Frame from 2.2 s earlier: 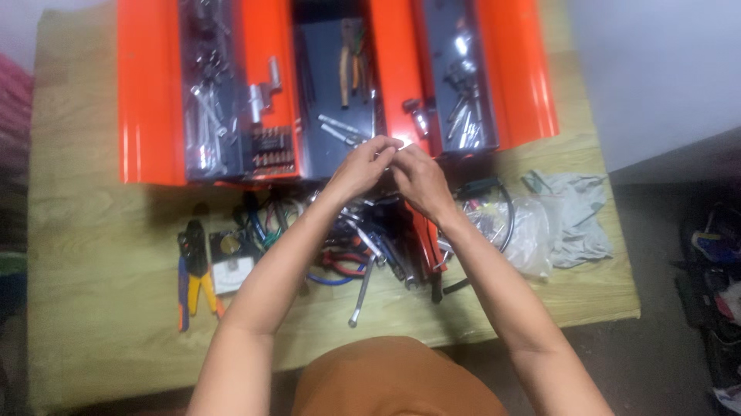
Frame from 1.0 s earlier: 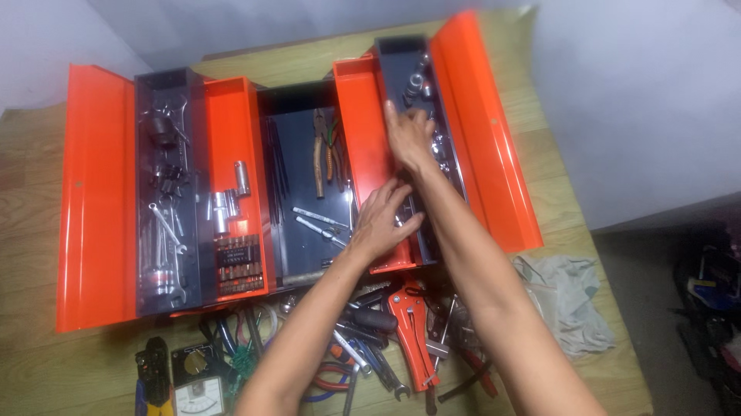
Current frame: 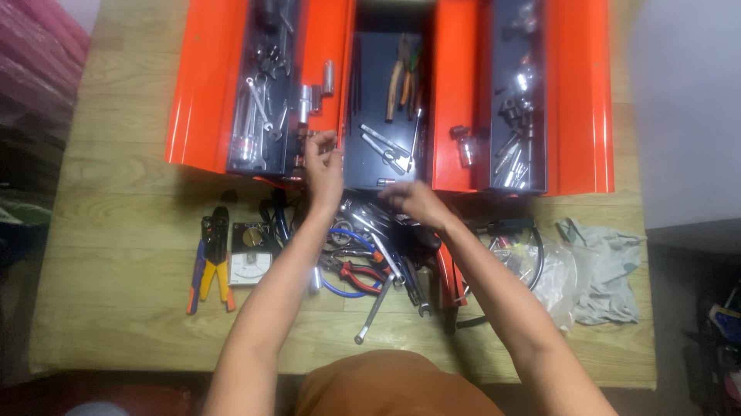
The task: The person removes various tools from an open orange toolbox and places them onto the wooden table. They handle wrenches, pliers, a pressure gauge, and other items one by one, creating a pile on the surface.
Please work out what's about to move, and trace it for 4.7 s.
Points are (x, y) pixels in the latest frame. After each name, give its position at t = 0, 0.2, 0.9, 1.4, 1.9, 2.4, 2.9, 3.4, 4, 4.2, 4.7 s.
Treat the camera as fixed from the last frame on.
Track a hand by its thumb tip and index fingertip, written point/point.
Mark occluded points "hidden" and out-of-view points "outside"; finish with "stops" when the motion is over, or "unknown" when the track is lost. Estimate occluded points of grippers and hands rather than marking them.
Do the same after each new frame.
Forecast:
flat silver metal tool: (382, 140) (382, 140) (382, 140) (382, 140) (382, 140) (382, 140) (377, 144) (387, 226) hidden hidden hidden
left hand: (340, 150)/(333, 135) (361, 147)/(365, 133) (382, 133)/(377, 126) (385, 231)/(388, 219) (384, 173)/(389, 159) (374, 158)/(374, 156) (377, 118)/(370, 106) (377, 230)/(376, 220) (382, 179)/(382, 182) (381, 169)/(377, 169) (382, 164)/(376, 153)
right hand: (393, 203)/(380, 198) (397, 166)/(389, 160) (384, 145)/(389, 147) (385, 244)/(389, 233) (399, 187)/(397, 177) (387, 169)/(391, 159) (390, 170)/(392, 158) (402, 243)/(399, 232) (383, 180)/(394, 176) (378, 175)/(391, 171) (389, 166)/(389, 158)

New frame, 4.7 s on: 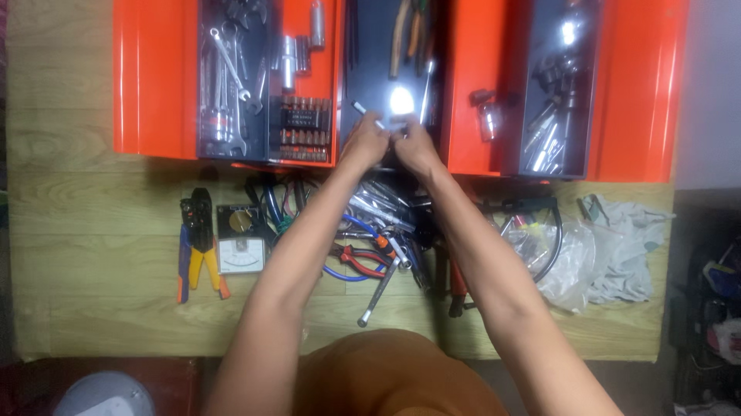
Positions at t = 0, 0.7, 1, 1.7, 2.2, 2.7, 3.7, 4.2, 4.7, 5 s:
white marker pen: (370, 117) (370, 117) (370, 117) (381, 140) hidden hidden (389, 315) stops
small socket with red band: hidden hidden hidden hidden hidden hidden (372, 95) (351, 112) (389, 136) (353, 182)
left hand: (387, 128)/(379, 113) (371, 188)/(376, 166) (380, 134)/(381, 111) (374, 124)/(375, 117) (369, 151)/(372, 143) (374, 216)/(370, 201) (383, 121)/(382, 106) (383, 133)/(382, 125) (375, 151)/(385, 122) (339, 186)/(344, 162)
right hand: (395, 131)/(394, 119) (402, 200)/(393, 181) (413, 153)/(405, 144) (401, 151)/(401, 139) (397, 164)/(405, 152) (391, 223)/(396, 207) (401, 119)/(424, 104) (387, 127)/(400, 131) (391, 147)/(401, 130) (352, 195)/(357, 180)

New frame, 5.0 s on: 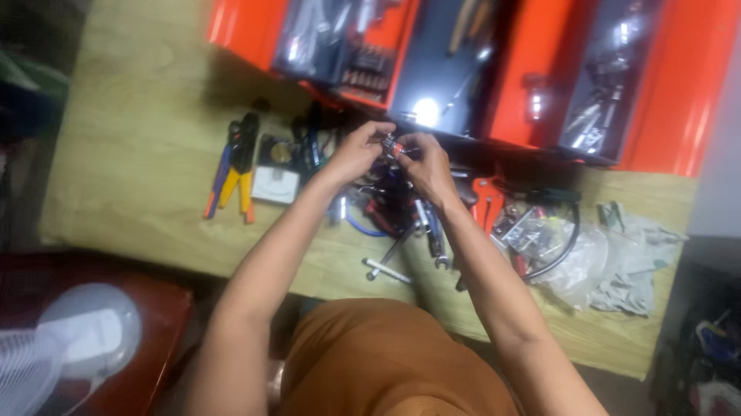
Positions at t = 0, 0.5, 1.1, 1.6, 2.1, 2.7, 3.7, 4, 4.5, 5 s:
thin silver wrench: (465, 79) (465, 79) (465, 79) (465, 79) (450, 106) hidden hidden hidden hidden hidden
left hand: (383, 147)/(392, 128) (364, 164)/(373, 145) (445, 173)/(461, 155) (458, 100)/(454, 91) (449, 90)/(451, 98) (419, 133)/(422, 120) (439, 104)/(425, 97) (415, 101)/(397, 117) (433, 87)/(416, 97) (426, 136)/(429, 134)
right hand: (396, 153)/(402, 143) (390, 191)/(397, 181) (450, 175)/(455, 168) (458, 104)/(468, 98) (444, 112)/(440, 108) (450, 165)/(455, 150) (448, 130)/(445, 123) (424, 132)/(422, 135) (426, 114)/(429, 112) (417, 148)/(422, 137)

